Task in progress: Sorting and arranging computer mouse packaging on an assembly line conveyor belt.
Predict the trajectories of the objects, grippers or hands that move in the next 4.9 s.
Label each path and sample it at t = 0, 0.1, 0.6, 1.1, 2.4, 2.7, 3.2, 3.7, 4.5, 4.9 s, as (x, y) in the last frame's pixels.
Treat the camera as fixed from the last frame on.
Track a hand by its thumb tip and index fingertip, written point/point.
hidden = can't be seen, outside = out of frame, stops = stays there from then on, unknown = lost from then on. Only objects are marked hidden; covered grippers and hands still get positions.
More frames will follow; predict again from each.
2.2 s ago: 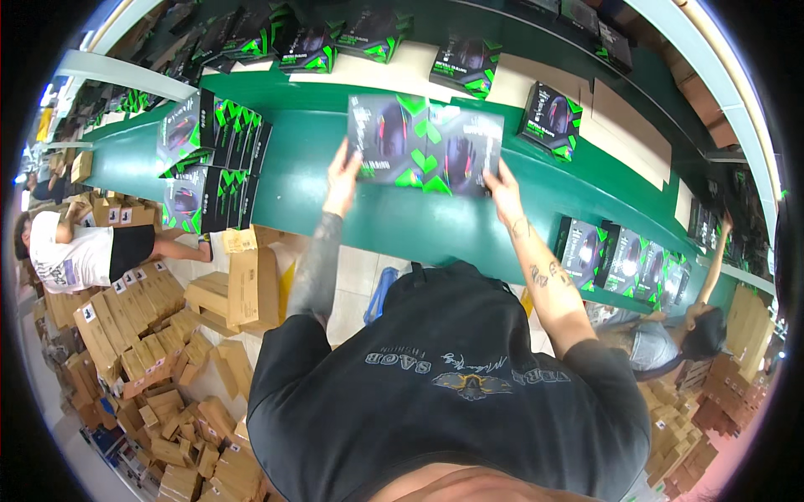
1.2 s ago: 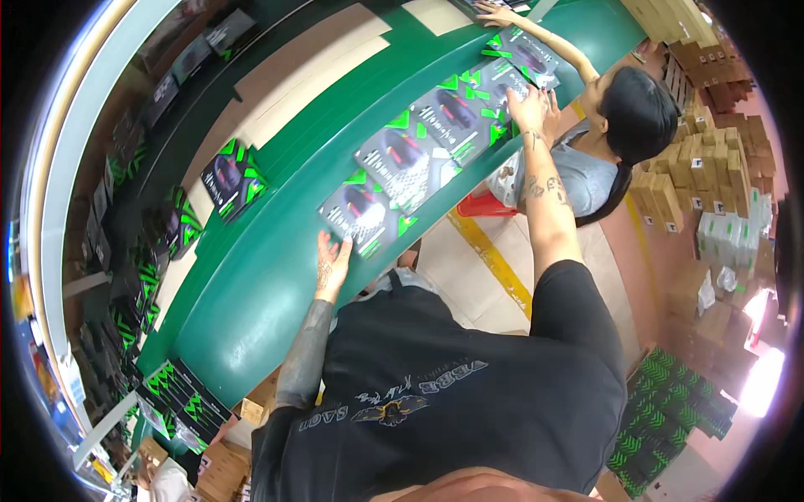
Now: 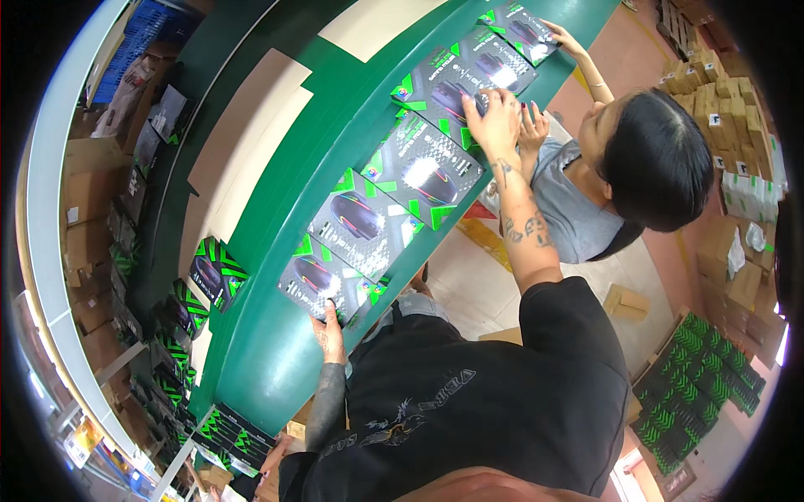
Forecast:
black and green mouse box: (320, 281) (318, 282) (307, 294) (302, 306) (319, 317) (325, 308) (314, 314) (325, 309) (311, 315) (311, 315)
black and green mouse box: (362, 223) (362, 223) (362, 223) (362, 223) (350, 281) (353, 276) (347, 280) (368, 276) (346, 271) (346, 271)
black and green mouse box: (427, 169) (427, 169) (427, 169) (427, 169) (427, 169) (427, 169) hidden hidden (393, 197) (387, 202)
black and green mouse box: (452, 93) (445, 92) (445, 126) (445, 126) (445, 126) (445, 126) (445, 126) (445, 126) (445, 126) (425, 138)
left hand: (329, 302)/(318, 296) (328, 303)/(317, 297) (318, 316)/(308, 311) (305, 333)/(304, 333) (366, 294)/(334, 295) (349, 300)/(318, 312) (366, 282)/(343, 273) (368, 256)/(336, 241) (440, 229)/(405, 203) (394, 256)/(374, 250)
right hand: (464, 102)/(484, 93) (468, 84)/(491, 75) (477, 54)/(512, 47) (469, 72)/(494, 61) (409, 251)/(378, 220) (411, 238)/(389, 208) (400, 189)/(407, 188) (422, 203)/(418, 190) (436, 221)/(434, 209) (447, 138)/(459, 109)

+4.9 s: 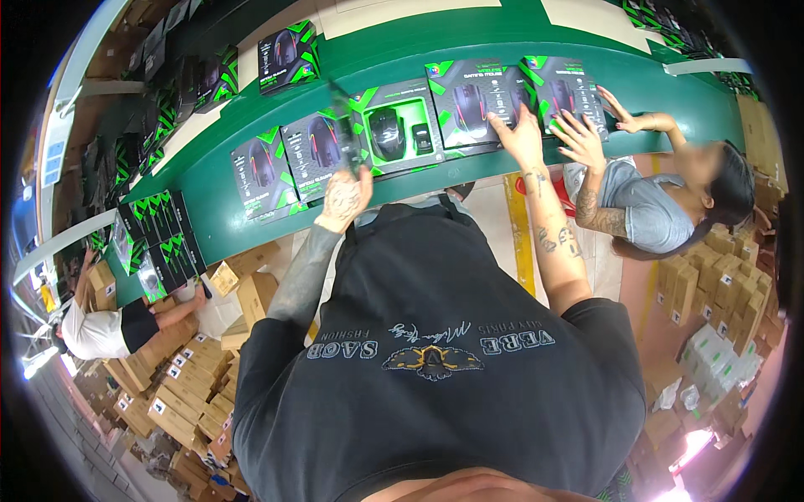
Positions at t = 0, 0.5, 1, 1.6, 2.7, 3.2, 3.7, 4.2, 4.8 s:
black and green mouse box: (261, 172) (261, 172) (261, 172) (261, 172) (250, 175) (265, 174) (199, 135) hidden hidden
black and green mouse box: (318, 151) (318, 151) (318, 151) (318, 151) (304, 162) (322, 153) (278, 112) (260, 33) (260, 33)
black and green mouse box: (400, 125) (395, 144) (385, 123) (385, 123) (385, 123) (392, 127) (362, 76) (331, 5) (331, 5)
black and green mouse box: (472, 103) (468, 104) (457, 120) (445, 114) (448, 115) (477, 115) (462, 58) outside outside
black and green mouse box: (564, 95) (564, 95) (564, 95) (526, 94) (520, 99) (550, 109) (531, 42) outside outside
black and green mouse box: hidden hidden hidden hidden hidden hidden (614, 110) (614, 110) (573, 109)
left hand: (370, 177)/(358, 161) (372, 216)/(367, 205) (425, 207)/(417, 178) (458, 170)/(460, 130) (286, 172)/(257, 165) (258, 180)/(248, 185) (225, 156)/(220, 148) (266, 155)/(244, 142) (433, 165)/(406, 127)
right hand: (490, 117)/(519, 104) (485, 129)/(501, 106) (443, 214)/(436, 191) (528, 106)/(560, 94) (536, 107)/(565, 97) (561, 109)/(574, 114) (553, 43)/(557, 41) (561, 85)/(571, 74) (577, 90)/(601, 98)

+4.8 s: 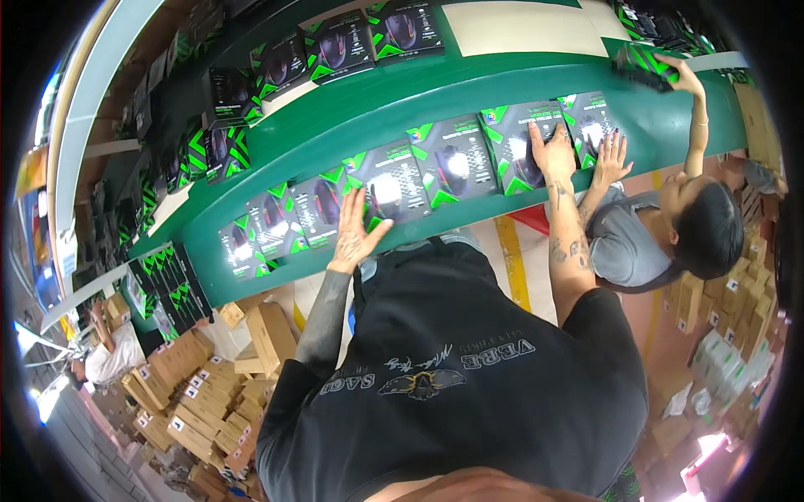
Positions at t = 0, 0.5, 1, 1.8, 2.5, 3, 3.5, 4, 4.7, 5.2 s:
black and green mouse box: (242, 247) (242, 247) (254, 244) (276, 213) (265, 213) (281, 211) (290, 216) (276, 202) (227, 128) (227, 128)
black and green mouse box: (528, 147) (533, 158) (320, 210) (335, 197) (289, 220) (281, 229) (318, 205) (306, 186) (257, 113) (257, 113)
black and green mouse box: (279, 222) (279, 222) (279, 222) hidden hidden hidden hidden hidden (296, 208) (292, 199)
black and green mouse box: (325, 205) (316, 222) hidden hidden hidden hidden hidden hidden (333, 205) (338, 203)
left hand: (387, 220)/(359, 186) (350, 217)/(324, 194) (257, 255)/(253, 245) (308, 240)/(266, 214) (322, 230)/(295, 199) (328, 223)/(310, 198) (320, 243)/(312, 228) (268, 215)/(265, 203) (318, 245)/(291, 203) (308, 227)/(273, 206)
right hand: (534, 123)/(567, 126) (562, 156)/(568, 140) (358, 190)/(375, 166) (369, 190)/(395, 160) (337, 198)/(332, 187) (336, 199)/(337, 188) (313, 287)/(294, 258) (361, 199)/(372, 177) (364, 206)/(384, 177) (365, 232)/(352, 192)

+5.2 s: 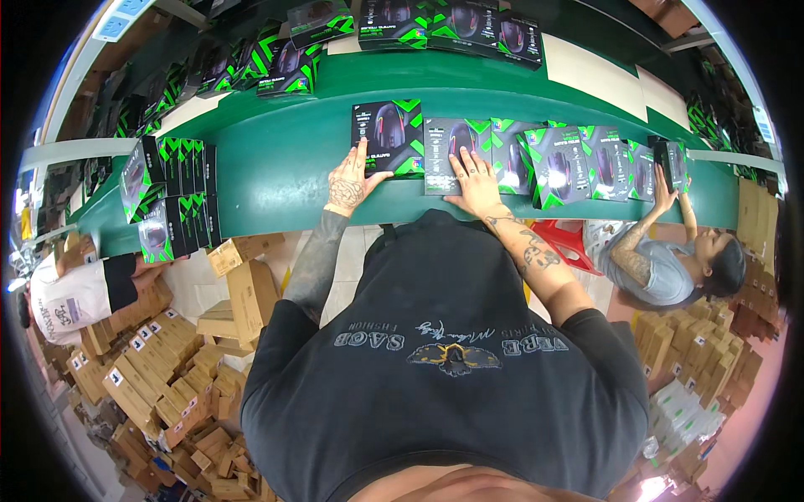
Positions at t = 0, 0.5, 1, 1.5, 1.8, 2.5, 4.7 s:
black and green mouse box: (387, 138) (388, 131) (376, 124) (388, 144) (388, 157) (388, 157) (484, 159)
black and green mouse box: (457, 156) (452, 157) (451, 145) (459, 155) (456, 152) (575, 157) (575, 157)
left hand: (389, 175)/(363, 137) (394, 145)/(360, 116) (425, 144)/(402, 121) (443, 169)/(429, 133) (347, 186)/(324, 178) (342, 56)/(318, 48) (477, 172)/(452, 125)
right hand: (447, 201)/(452, 155) (478, 184)/(485, 157) (515, 140)/(516, 142) (515, 162)/(516, 161) (482, 194)/(489, 161) (471, 57)/(480, 51) (557, 109)/(567, 100)

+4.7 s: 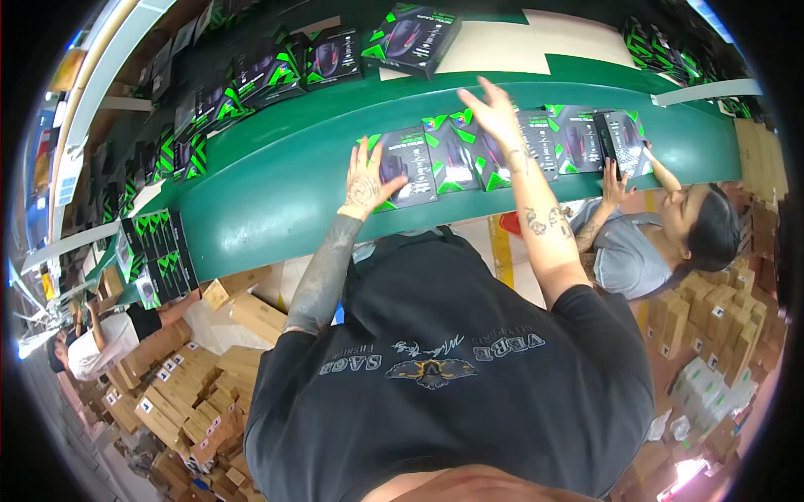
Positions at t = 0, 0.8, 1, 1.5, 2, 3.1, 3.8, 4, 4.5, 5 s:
black and green mouse box: (402, 168) (347, 173) (347, 173) (347, 173) (378, 171) (376, 182) (376, 165) (376, 162) (384, 176) (382, 178)
black and green mouse box: (455, 153) (405, 163) (397, 164) (392, 146) (444, 20) hidden hidden hidden hidden hidden
black and green mouse box: hidden (502, 145) (502, 145) (502, 145) (502, 145) (502, 145) (502, 145) (508, 130) (514, 122) (514, 122)
left hand: (403, 180)/(371, 140) (392, 212)/(361, 181) (361, 216)/(362, 218) (387, 215)/(368, 183) (379, 210)/(355, 183) (356, 206)/(345, 189) (400, 210)/(378, 157) (391, 203)/(366, 163) (362, 235)/(360, 230) (347, 214)/(350, 222)
right hand: (470, 96)/(488, 82) (442, 179)/(443, 163) (430, 201)/(440, 164) (437, 170)/(438, 139) (455, 144)/(453, 136) (415, 209)/(413, 184) (494, 157)/(509, 141) (495, 154)/(513, 139) (476, 179)/(496, 162) (466, 169)/(492, 153)

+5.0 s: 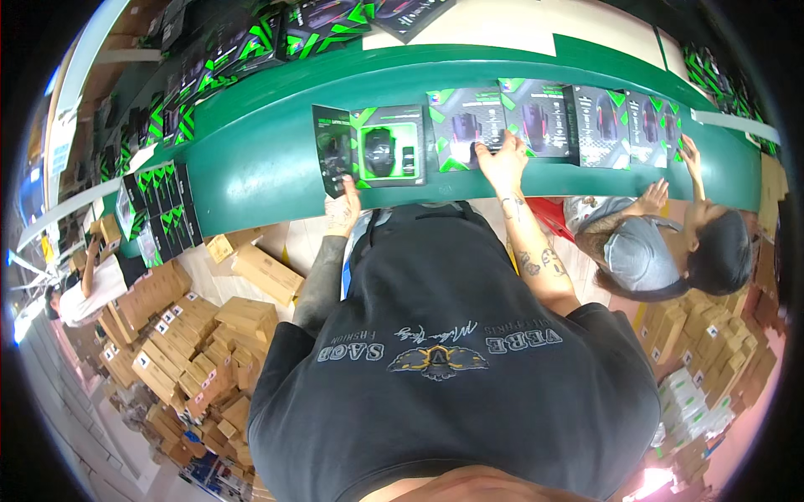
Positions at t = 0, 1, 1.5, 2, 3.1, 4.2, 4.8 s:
black and green mouse box: (389, 147) (350, 156) (329, 60) hidden hidden hidden hidden
black and green mouse box: (467, 128) (420, 127) (404, 25) hidden hidden hidden hidden
black and green mouse box: (535, 118) (535, 118) (535, 118) (535, 118) (304, 142) hidden hidden
black and green mouse box: (602, 127) (602, 127) (602, 127) (602, 127) (369, 154) (300, 162) (303, 156)
black and green mouse box: hidden hidden hidden (619, 101) (456, 128) (392, 136) (403, 135)
black and green mouse box: hidden hidden hidden (663, 106) (530, 117) (472, 130) (471, 126)
left hand: (352, 181)/(355, 189) (328, 201)/(321, 176) (312, 91)/(297, 77) (361, 139)/(349, 122) (352, 161)/(307, 152) (328, 194)/(287, 173) (370, 169)/(355, 130)
right hand: (477, 145)/(506, 130) (431, 169)/(439, 135) (452, 55)/(459, 34) (567, 118)/(570, 113) (548, 117)/(571, 113) (431, 156)/(437, 137) (442, 137)/(450, 133)

